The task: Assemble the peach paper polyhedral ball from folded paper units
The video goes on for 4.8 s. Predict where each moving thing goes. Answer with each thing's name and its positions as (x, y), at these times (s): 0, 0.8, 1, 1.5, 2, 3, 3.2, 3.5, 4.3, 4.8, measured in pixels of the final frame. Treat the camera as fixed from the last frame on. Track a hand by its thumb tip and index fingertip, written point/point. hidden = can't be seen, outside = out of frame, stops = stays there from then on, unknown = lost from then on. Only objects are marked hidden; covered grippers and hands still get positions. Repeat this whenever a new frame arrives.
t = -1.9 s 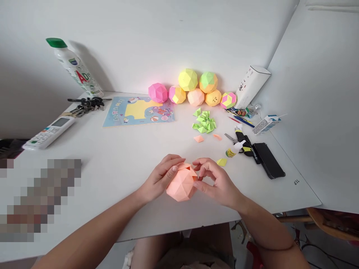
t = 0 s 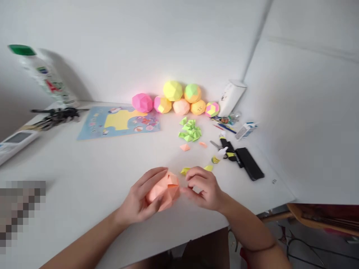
black-handled scissors: (221, 149) (221, 149) (221, 149) (223, 147) (259, 173) (205, 189) (196, 205) (190, 205) (200, 193) (199, 202)
left hand: (162, 191)/(169, 171) (162, 192)/(172, 176) (162, 189)/(172, 173) (163, 192)/(171, 174) (162, 192)/(171, 174) (162, 192)/(171, 174) (163, 194)/(172, 175) (163, 197)/(172, 177) (163, 198)/(174, 178) (169, 196)/(173, 177)
right hand: (184, 188)/(192, 194) (221, 146)/(222, 142) (220, 151)/(220, 146) (228, 149)/(226, 151) (259, 178)/(257, 168) (212, 187)/(205, 185) (206, 210)/(197, 206) (195, 210)/(188, 207) (209, 190)/(205, 193) (209, 205)/(202, 201)

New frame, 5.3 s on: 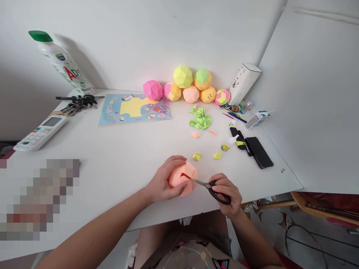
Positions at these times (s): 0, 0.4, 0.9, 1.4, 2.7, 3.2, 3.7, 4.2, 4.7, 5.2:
black-handled scissors: (210, 187) (211, 189) (209, 188) (222, 179) (212, 161) stops
right hand: (219, 194)/(212, 190) (219, 197)/(213, 193) (219, 193)/(211, 189) (226, 185)/(222, 181) (190, 174)/(193, 184) (195, 177)/(201, 188) (195, 178)/(202, 191) (195, 180)/(203, 192) (193, 178)/(201, 191) (189, 182)/(192, 182)

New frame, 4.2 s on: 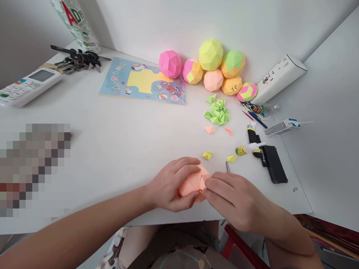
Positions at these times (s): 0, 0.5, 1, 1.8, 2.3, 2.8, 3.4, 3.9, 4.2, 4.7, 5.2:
large peach paper polyhedral ball: (194, 183) (194, 183) (194, 185) (194, 188) (194, 190) (195, 194) (197, 194) (195, 180) (194, 179) (190, 183) (191, 187)
black-handled scissors: (229, 169) (229, 169) (229, 169) (229, 169) (229, 169) (229, 169) (229, 169) (233, 184) (233, 184) (235, 185) (236, 192)
left hand: (197, 192)/(204, 171) (196, 192)/(203, 171) (198, 194)/(204, 173) (196, 199)/(206, 176) (196, 198)/(208, 179) (197, 201)/(211, 182) (195, 199)/(210, 179) (194, 180)/(205, 164) (199, 185)/(207, 162) (202, 194)/(206, 168) (194, 193)/(208, 176)
right hand: (211, 192)/(217, 207) (210, 190)/(214, 206) (203, 193)/(207, 194) (202, 193)/(206, 188) (204, 192)/(202, 184) (204, 187)/(202, 187) (206, 181)/(201, 184) (229, 189)/(227, 180) (227, 191)/(227, 181) (236, 198)/(233, 186) (239, 196)/(232, 187)

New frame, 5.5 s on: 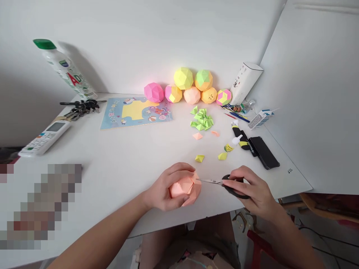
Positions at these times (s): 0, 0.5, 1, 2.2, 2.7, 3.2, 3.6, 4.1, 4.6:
black-handled scissors: (225, 185) (221, 186) (221, 187) (218, 183) (219, 184) (217, 185) stops
left hand: (187, 194)/(198, 176) (188, 199)/(200, 178) (190, 203)/(200, 180) (187, 198)/(198, 179) (188, 199)/(198, 180) (188, 194)/(195, 176) (188, 192)/(194, 175) stops
right hand: (236, 186)/(223, 184) (235, 184)/(223, 190) (234, 180)/(224, 192) (235, 171)/(219, 187) (233, 175)/(219, 188) (224, 186)/(220, 191) (228, 184)/(216, 189) (225, 187)/(219, 190) (223, 186)/(218, 190)

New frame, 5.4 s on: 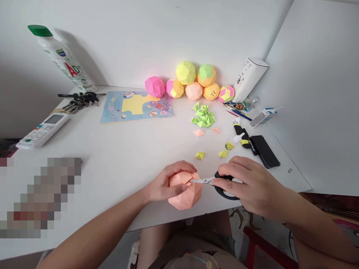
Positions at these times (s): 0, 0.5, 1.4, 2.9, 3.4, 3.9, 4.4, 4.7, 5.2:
black-handled scissors: (216, 182) (216, 185) (214, 181) (220, 183) (228, 165) (221, 165) stops
right hand: (232, 177)/(216, 184) (223, 189)/(224, 196) (228, 179)/(217, 184) (236, 184)/(217, 184) (238, 169)/(226, 161) (194, 186)/(192, 186) (194, 186)/(194, 189) (193, 184)/(192, 187) (191, 180)/(194, 179)

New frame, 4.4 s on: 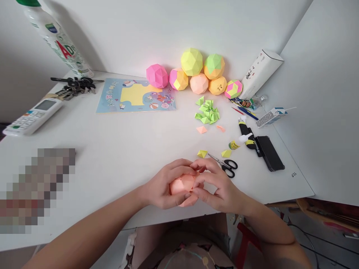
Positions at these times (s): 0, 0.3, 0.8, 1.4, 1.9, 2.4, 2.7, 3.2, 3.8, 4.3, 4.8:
large peach paper polyhedral ball: (185, 188) (184, 187) (184, 187) (184, 188) (184, 189) (189, 183) (192, 179) (193, 168) (193, 170) (197, 168) (198, 166)
left hand: (189, 193)/(201, 176) (188, 191)/(200, 175) (188, 189)/(200, 175) (189, 184)/(200, 174) (188, 189)/(202, 177) (185, 190)/(201, 176) (190, 187)/(193, 152) (184, 173)/(194, 154) (193, 181)/(194, 167) (189, 175)/(194, 153) (190, 175)/(195, 150)
right hand: (196, 190)/(196, 192) (195, 188)/(193, 190) (193, 182)/(196, 182) (193, 182)/(194, 175) (193, 182)/(196, 179) (202, 175)/(194, 163) (196, 168)/(188, 162) (197, 177)/(193, 162) (197, 181)/(195, 169) (193, 186)/(195, 167) (191, 190)/(197, 152)

